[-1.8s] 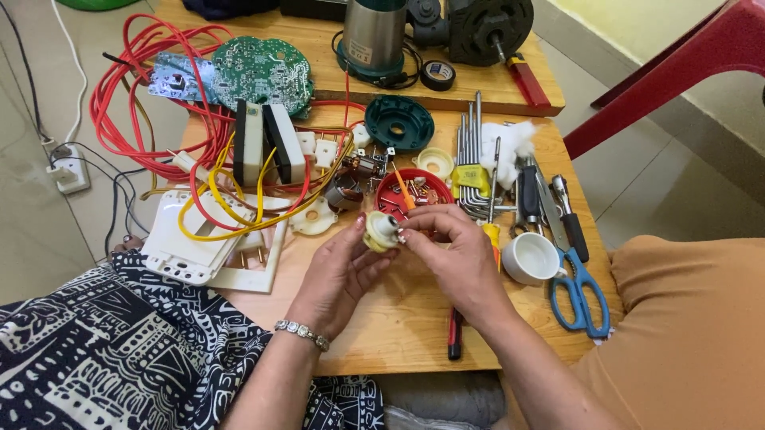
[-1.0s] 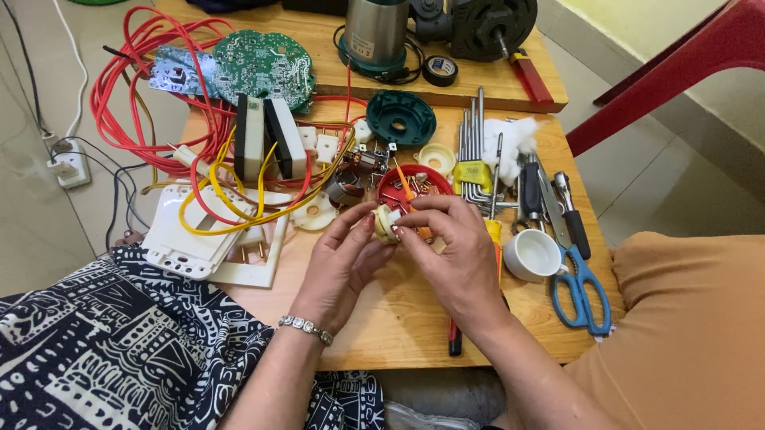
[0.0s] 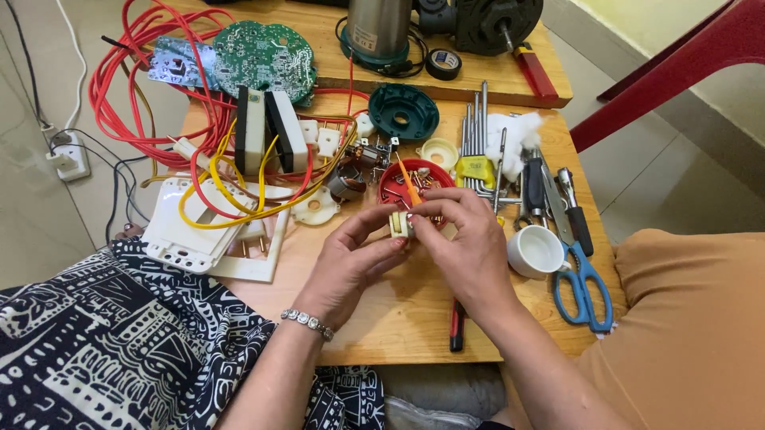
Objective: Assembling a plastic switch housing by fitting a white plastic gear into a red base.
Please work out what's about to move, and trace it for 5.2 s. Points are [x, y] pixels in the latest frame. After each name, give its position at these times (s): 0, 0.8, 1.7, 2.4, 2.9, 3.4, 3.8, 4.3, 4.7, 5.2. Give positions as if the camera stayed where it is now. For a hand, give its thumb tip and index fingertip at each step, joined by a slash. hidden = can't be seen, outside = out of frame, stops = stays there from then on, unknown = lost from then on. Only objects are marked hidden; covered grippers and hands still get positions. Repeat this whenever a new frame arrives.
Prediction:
small cotton wad: [410, 219] [415, 218] [405, 222] [409, 220] [399, 221] [416, 224] [401, 236] [396, 228] stops
left hand: [406, 246]/[395, 208] [406, 244]/[397, 210] [401, 237]/[391, 205] [406, 245]/[395, 210] [394, 229]/[384, 205] [397, 239]/[397, 210] [374, 222]/[378, 202] [386, 223]/[377, 205] [402, 234]/[389, 212] [376, 218]/[374, 209]
right hand: [416, 221]/[410, 212] [420, 222]/[417, 218] [410, 229]/[406, 221] [417, 226]/[413, 222] [404, 231]/[403, 224] [415, 226]/[411, 221] [408, 236]/[403, 230] [403, 232]/[400, 226] stops

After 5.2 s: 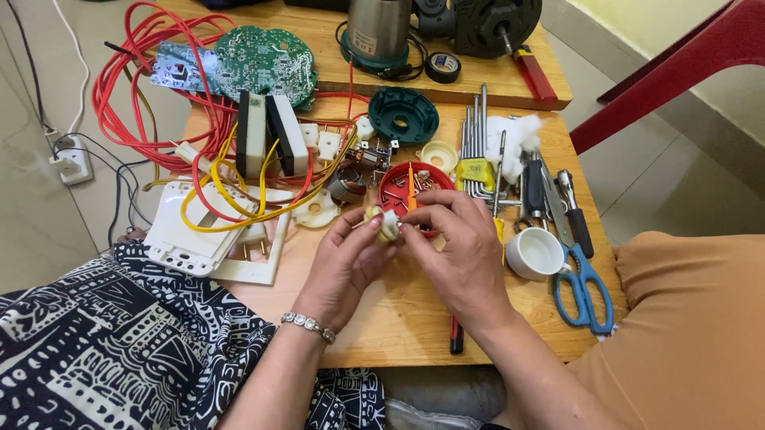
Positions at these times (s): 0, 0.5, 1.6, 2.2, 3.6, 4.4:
white plastic gear with metal shaft: [384, 225] [369, 218] [359, 234] [307, 275] stops
cream plastic cover plate with center hole: [314, 209] [314, 209] [314, 209] [322, 206] [352, 244] [349, 250]
small cotton wad: [399, 226] [411, 213] [387, 225] [387, 226] [390, 226] [409, 224]
left hand: [375, 220]/[374, 211] [346, 207]/[376, 208] [366, 222]/[369, 214] [315, 219]/[319, 213] [335, 232]/[328, 232] [339, 228]/[332, 226]
right hand: [404, 231]/[403, 225] [422, 210]/[423, 202] [398, 229]/[395, 223] [398, 229]/[395, 220] [401, 229]/[398, 221] [420, 226]/[416, 221]

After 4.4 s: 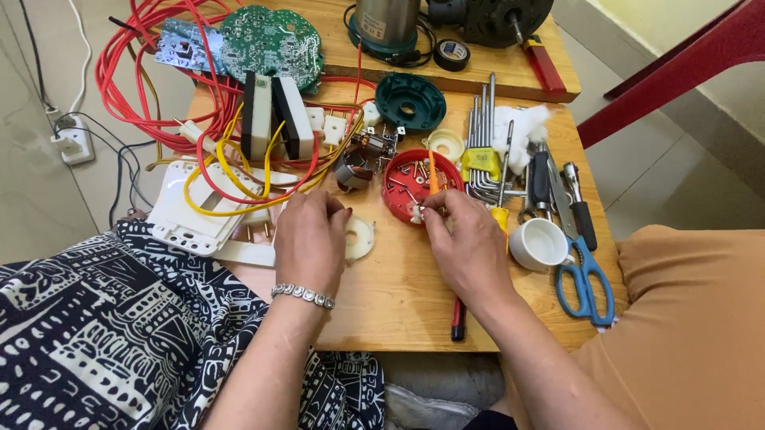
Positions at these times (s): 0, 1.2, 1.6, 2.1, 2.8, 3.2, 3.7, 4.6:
cream plastic cover plate with center hole: [356, 238] [403, 202] [409, 206] [395, 200] [404, 207] [401, 203] [406, 208] [405, 212]
left hand: [345, 216]/[339, 214] [395, 194]/[395, 175] [396, 199]/[402, 177] [375, 184]/[392, 175] [386, 196]/[401, 185] [383, 195]/[393, 182] [388, 197]/[402, 184] [399, 205]/[396, 183]
right hand: [428, 216]/[424, 211] [423, 211]/[418, 202] [428, 205]/[427, 200] [408, 219]/[403, 206] [425, 210]/[425, 206] [414, 214]/[412, 208] [423, 207]/[424, 202] [417, 223]/[421, 220]

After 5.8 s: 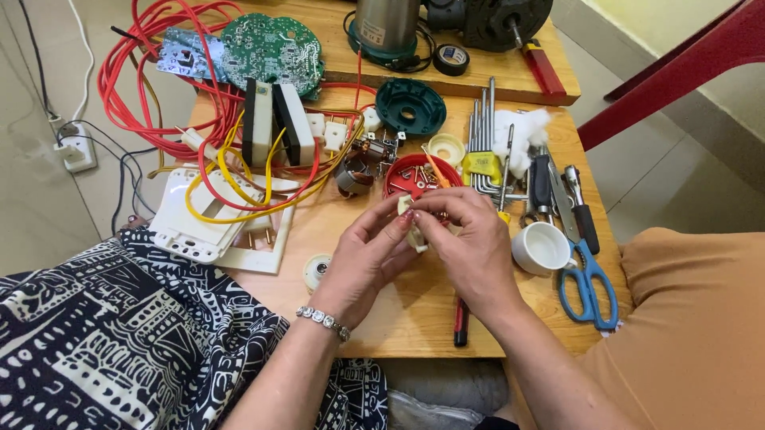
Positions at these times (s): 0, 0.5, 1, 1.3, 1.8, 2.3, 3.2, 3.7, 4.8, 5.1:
cream plastic cover plate with center hole: [411, 223] [404, 214] [396, 209] [400, 212] [407, 220] [418, 231] [410, 219] [411, 227] [416, 224] [413, 221]
left hand: [410, 216]/[406, 196] [405, 208]/[395, 184] [391, 201]/[389, 185] [394, 204]/[393, 190] [401, 205]/[407, 198] [411, 216]/[414, 206] [418, 228]/[403, 185] [397, 205]/[413, 211] [427, 228]/[406, 193] [421, 221]/[407, 194]
right hand: [416, 217]/[411, 208] [417, 228]/[415, 220] [410, 226]/[407, 215] [408, 223]/[404, 215] [409, 221]/[406, 211] [421, 219]/[421, 210] [423, 229]/[424, 226] [423, 218]/[424, 212] stops

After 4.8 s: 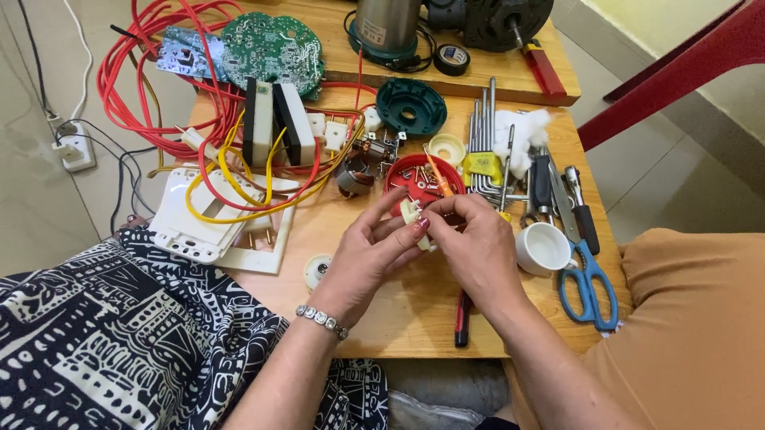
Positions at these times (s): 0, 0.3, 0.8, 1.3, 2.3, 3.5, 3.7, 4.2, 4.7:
small cotton wad: [421, 213] [421, 217] [413, 220] [421, 212] [414, 216] [415, 214] [416, 214] [411, 216] [400, 221]
left hand: [427, 228]/[405, 193] [420, 221]/[406, 193] [396, 202]/[404, 205] [423, 221]/[424, 215] [387, 198]/[420, 217] [393, 203]/[420, 228] [382, 193]/[411, 217] [393, 203]/[420, 222] [381, 197]/[412, 214]
right hand: [425, 219]/[427, 216] [421, 224]/[425, 216] [419, 224]/[418, 217] [429, 219]/[425, 209] [422, 221]/[418, 216] [421, 218]/[418, 211] [422, 218]/[421, 210] [419, 221]/[415, 214] [406, 225]/[404, 218]

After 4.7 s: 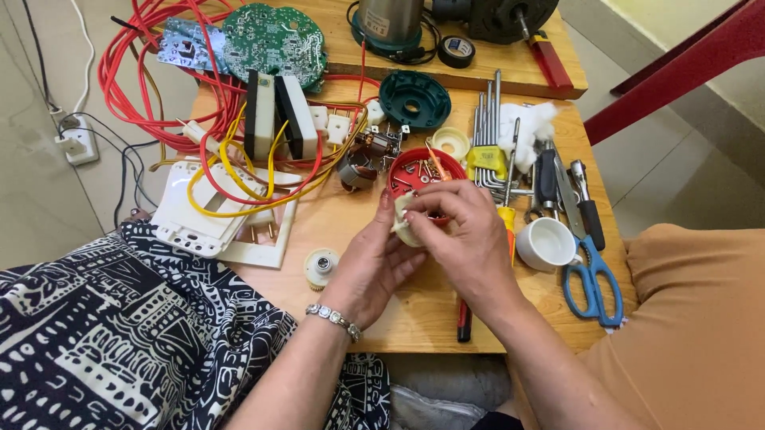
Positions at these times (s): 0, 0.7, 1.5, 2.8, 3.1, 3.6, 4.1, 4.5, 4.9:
cream plastic cover plate with center hole: [406, 220] [405, 204] [417, 214] [419, 221] [421, 220] [423, 221] [425, 218] [420, 217] [418, 210]
small cotton wad: [403, 216] [415, 219] [424, 219] [431, 226] [429, 221] [428, 220] [432, 215] stops
left hand: [384, 191]/[414, 209] [406, 199]/[399, 183] [419, 208]/[414, 199] [409, 208]/[417, 209] [414, 210]/[420, 207] [416, 210]/[420, 206] [426, 218]/[419, 201] [420, 214]/[419, 198] [420, 213]/[412, 187]
right hand: [408, 219]/[407, 212] [421, 221]/[415, 212] [428, 218]/[425, 209] [436, 230]/[436, 228] [433, 224]/[432, 222] [433, 219]/[431, 217] [437, 215]/[438, 215] [437, 216]/[432, 206] [437, 211]/[428, 195]

